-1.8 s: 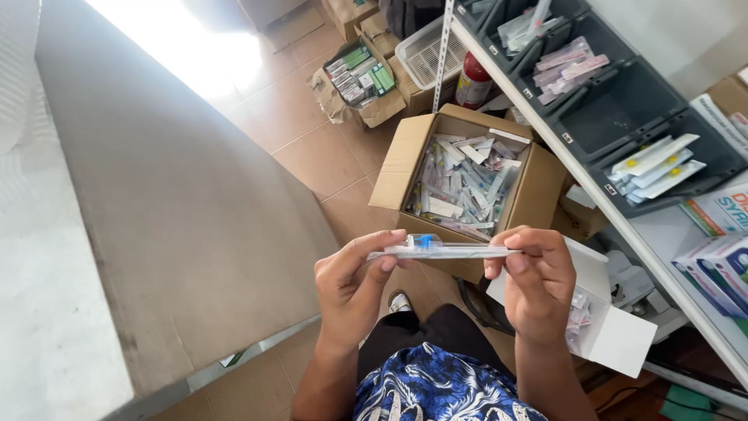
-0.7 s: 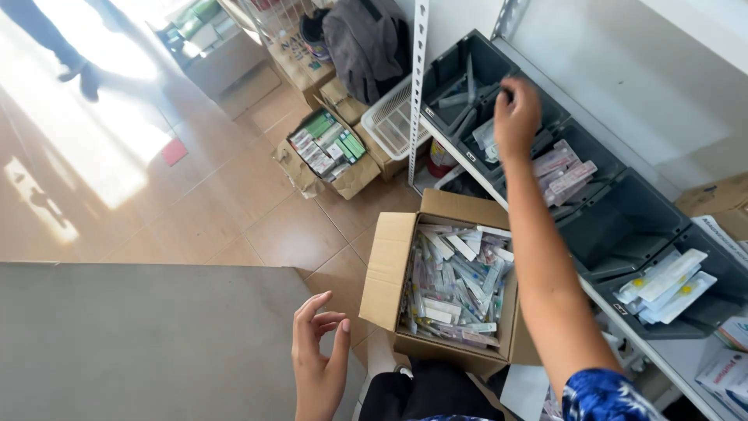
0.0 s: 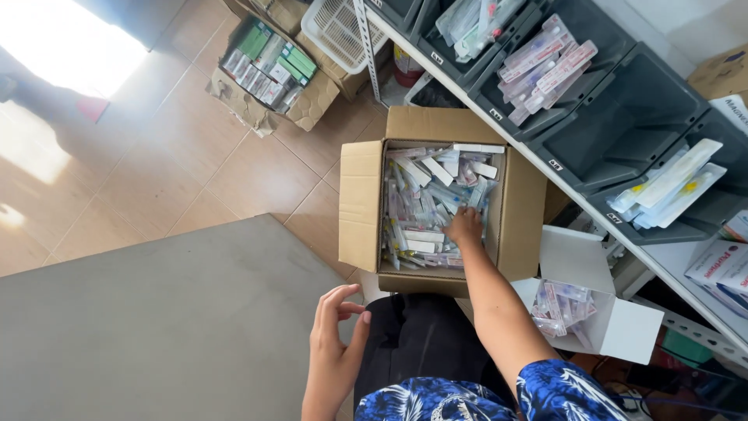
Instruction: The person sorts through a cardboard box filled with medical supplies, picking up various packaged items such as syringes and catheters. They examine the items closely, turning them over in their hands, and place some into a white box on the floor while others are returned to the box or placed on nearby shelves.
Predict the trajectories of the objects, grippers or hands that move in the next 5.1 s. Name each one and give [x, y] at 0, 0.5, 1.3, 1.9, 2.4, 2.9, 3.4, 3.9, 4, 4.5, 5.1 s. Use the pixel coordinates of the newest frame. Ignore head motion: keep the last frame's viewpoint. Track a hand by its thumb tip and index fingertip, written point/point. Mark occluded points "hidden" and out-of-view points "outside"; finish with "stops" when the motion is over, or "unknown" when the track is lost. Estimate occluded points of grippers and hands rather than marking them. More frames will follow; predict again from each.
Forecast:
pink-printed Cathula catheter packet: hidden hidden [460, 412] outside outside outside outside outside outside outside outside
blue-hub catheter packet with green print: hidden hidden [421, 412] outside outside outside outside outside outside outside outside
clear blue-hub catheter packet: hidden hidden [481, 401] outside outside outside outside outside outside outside outside
left hand: [365, 315]/[354, 287] [374, 319]/[365, 294] outside/[429, 404] outside outside outside outside outside outside outside outside
right hand: [440, 230]/[462, 208] [449, 231]/[455, 224] [456, 417]/[449, 389] outside outside outside outside outside outside outside outside

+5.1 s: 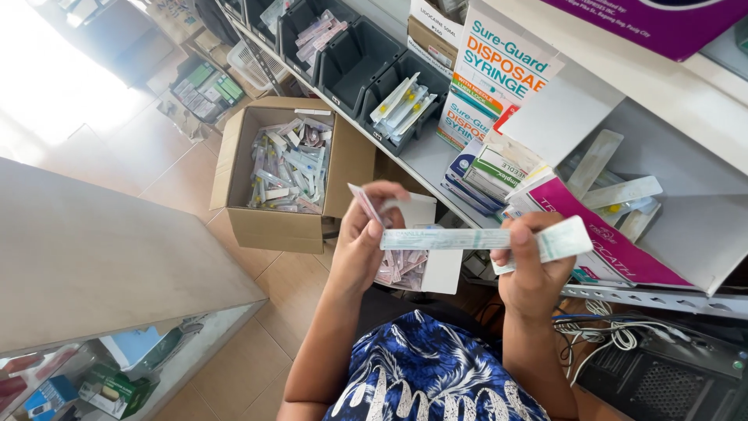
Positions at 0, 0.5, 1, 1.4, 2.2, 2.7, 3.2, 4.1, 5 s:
pink-printed Cathula catheter packet: [369, 208] [350, 217] [354, 202] [373, 204] [381, 203] [375, 204] [370, 211] [427, 218] [450, 271]
blue-hub catheter packet with green print: [445, 239] [455, 230] [411, 230] [423, 260] [426, 241] [437, 234] [439, 234] [497, 244] [570, 302]
clear blue-hub catheter packet: [549, 243] [553, 259] [470, 213] [453, 241] [433, 242] [437, 234] [440, 237] [497, 244] [570, 302]
left hand: [373, 225]/[394, 193] [386, 222]/[387, 216] [376, 192]/[363, 201] [399, 204]/[385, 217] [411, 222]/[407, 202] [406, 217]/[402, 201] [402, 220]/[401, 211] [414, 222]/[421, 200] [452, 300]/[423, 262]
right hand: [522, 231]/[521, 227] [519, 236]/[527, 232] [462, 221]/[469, 195] [452, 249]/[450, 232] [432, 259]/[423, 226] [442, 251]/[445, 225] [443, 253]/[444, 225] [452, 242]/[466, 222] [494, 289]/[517, 253]

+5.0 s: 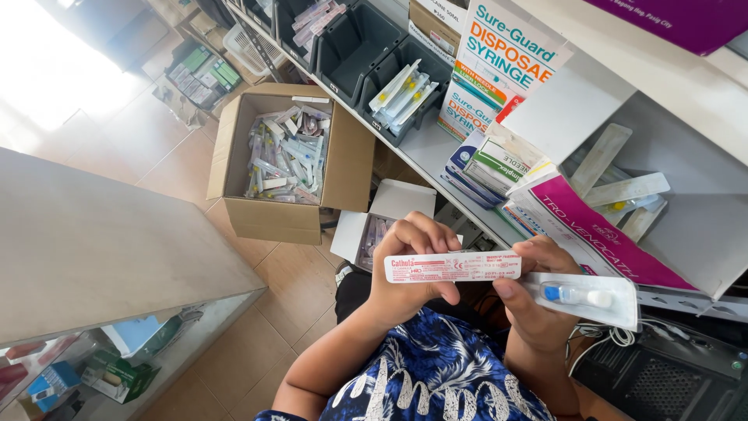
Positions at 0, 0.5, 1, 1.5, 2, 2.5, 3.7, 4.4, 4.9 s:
pink-printed Cathula catheter packet: [452, 267] [416, 228] hidden hidden hidden hidden hidden hidden hidden
blue-hub catheter packet with green print: [577, 298] [548, 267] [479, 239] [398, 229] [372, 250] [139, 271] outside outside outside
clear blue-hub catheter packet: [577, 298] [548, 267] [479, 239] [398, 229] [372, 250] [139, 271] outside outside outside
left hand: [454, 297]/[425, 257] [431, 247]/[409, 215] [399, 230]/[387, 206] [416, 223]/[419, 206] [383, 241]/[381, 220] [249, 253]/[241, 234] [51, 184]/[45, 173] [240, 4]/[239, 8] outside
right hand: [499, 283]/[522, 247] [497, 250]/[527, 222] [459, 242]/[473, 218] [424, 237]/[432, 210] [441, 239]/[439, 216] [332, 242]/[323, 223] [98, 144]/[92, 112] [223, 71]/[236, 63] [263, 146]/[276, 147]

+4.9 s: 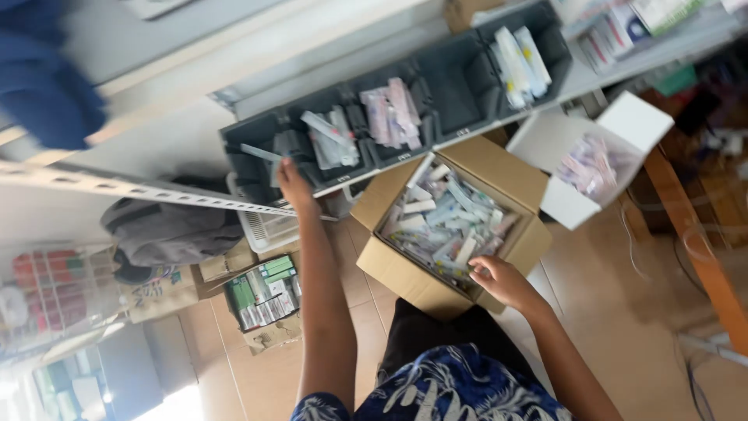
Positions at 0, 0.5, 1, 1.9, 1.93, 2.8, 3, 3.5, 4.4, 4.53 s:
blue-hub catheter packet with green print: [267, 156] [354, 117] [354, 117] [354, 117] [354, 117] hidden hidden hidden hidden hidden
clear blue-hub catheter packet: [267, 156] [354, 117] [354, 117] [354, 117] [354, 117] hidden hidden hidden hidden hidden
yellow-hub catheter packet: hidden hidden hidden [540, 203] [548, 207] outside outside outside outside outside
yellow-hub catheter packet: hidden hidden hidden [523, 201] [531, 205] outside outside outside outside outside
yellow-hub catheter packet: hidden hidden hidden [519, 209] [526, 214] outside outside outside outside outside
yellow-hub catheter packet: hidden hidden hidden [507, 210] [513, 214] outside outside outside outside outside
left hand: [286, 159]/[285, 160] [319, 215]/[304, 202] [384, 309]/[371, 300] [526, 233]/[486, 213] [541, 229]/[494, 207] outside outside outside outside outside
right hand: [471, 274]/[471, 263] [465, 253]/[467, 249] [445, 227]/[445, 202] [537, 226]/[518, 212] [543, 225]/[523, 211] outside outside outside outside outside

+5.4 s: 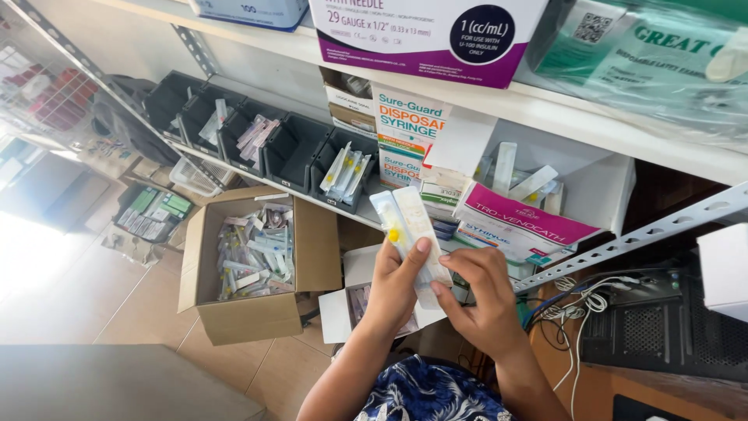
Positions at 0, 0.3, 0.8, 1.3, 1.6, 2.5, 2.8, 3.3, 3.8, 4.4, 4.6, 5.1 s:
yellow-hub catheter packet: [421, 236] [426, 237] [530, 162] hidden hidden hidden hidden hidden hidden hidden hidden hidden
yellow-hub catheter packet: [415, 260] [416, 256] [408, 245] [412, 253] [439, 263] [440, 269] [462, 270] hidden hidden hidden hidden hidden
yellow-hub catheter packet: [395, 236] [397, 239] [386, 240] [376, 238] [367, 249] [361, 259] [387, 246] [404, 236] [418, 244] [539, 213] [551, 165] [565, 193]
left hand: [423, 240]/[427, 226] [428, 246]/[431, 225] [409, 238]/[413, 211] [408, 241]/[409, 208] [409, 258]/[416, 235] [406, 262]/[407, 245] [426, 260]/[426, 232] [403, 241]/[427, 227] [423, 250]/[431, 230] [439, 258]/[429, 221] [427, 253]/[415, 222] [412, 249]/[402, 226]
right hand: [435, 284]/[447, 261] [442, 278]/[453, 269] [517, 187]/[527, 175] [432, 293]/[438, 266] [494, 283]/[499, 266] [480, 298]/[511, 271] [504, 306]/[531, 284] [531, 205]/[574, 188] [444, 294]/[459, 260] [556, 253]/[576, 250] [576, 209]/[594, 210] [566, 199]/[586, 198]

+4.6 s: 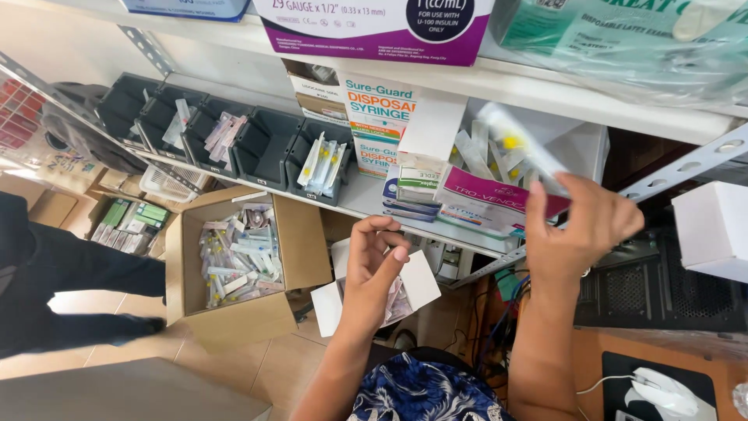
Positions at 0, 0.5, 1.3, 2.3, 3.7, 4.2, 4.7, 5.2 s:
yellow-hub catheter packet: [522, 146] [539, 173] hidden hidden hidden hidden hidden hidden
pink-hub catheter packet: hidden hidden hidden hidden [227, 252] [124, 263] [61, 283] [84, 313]
bunch of white and pink catheter packets: hidden hidden hidden hidden [215, 269] [102, 280] [10, 312] [2, 351]
left hand: [406, 252]/[390, 221] [391, 250]/[378, 227] [357, 259]/[349, 242] [190, 307]/[196, 305] [195, 268]/[189, 255] [101, 271]/[133, 255] [11, 318]/[33, 291] [37, 321]/[25, 329]
right hand: [551, 190]/[569, 189] [541, 179]/[560, 176] [419, 253]/[420, 246] [279, 285]/[279, 276] [224, 266]/[231, 259] [126, 287]/[125, 266] [66, 291]/[78, 274] [89, 333]/[100, 306]

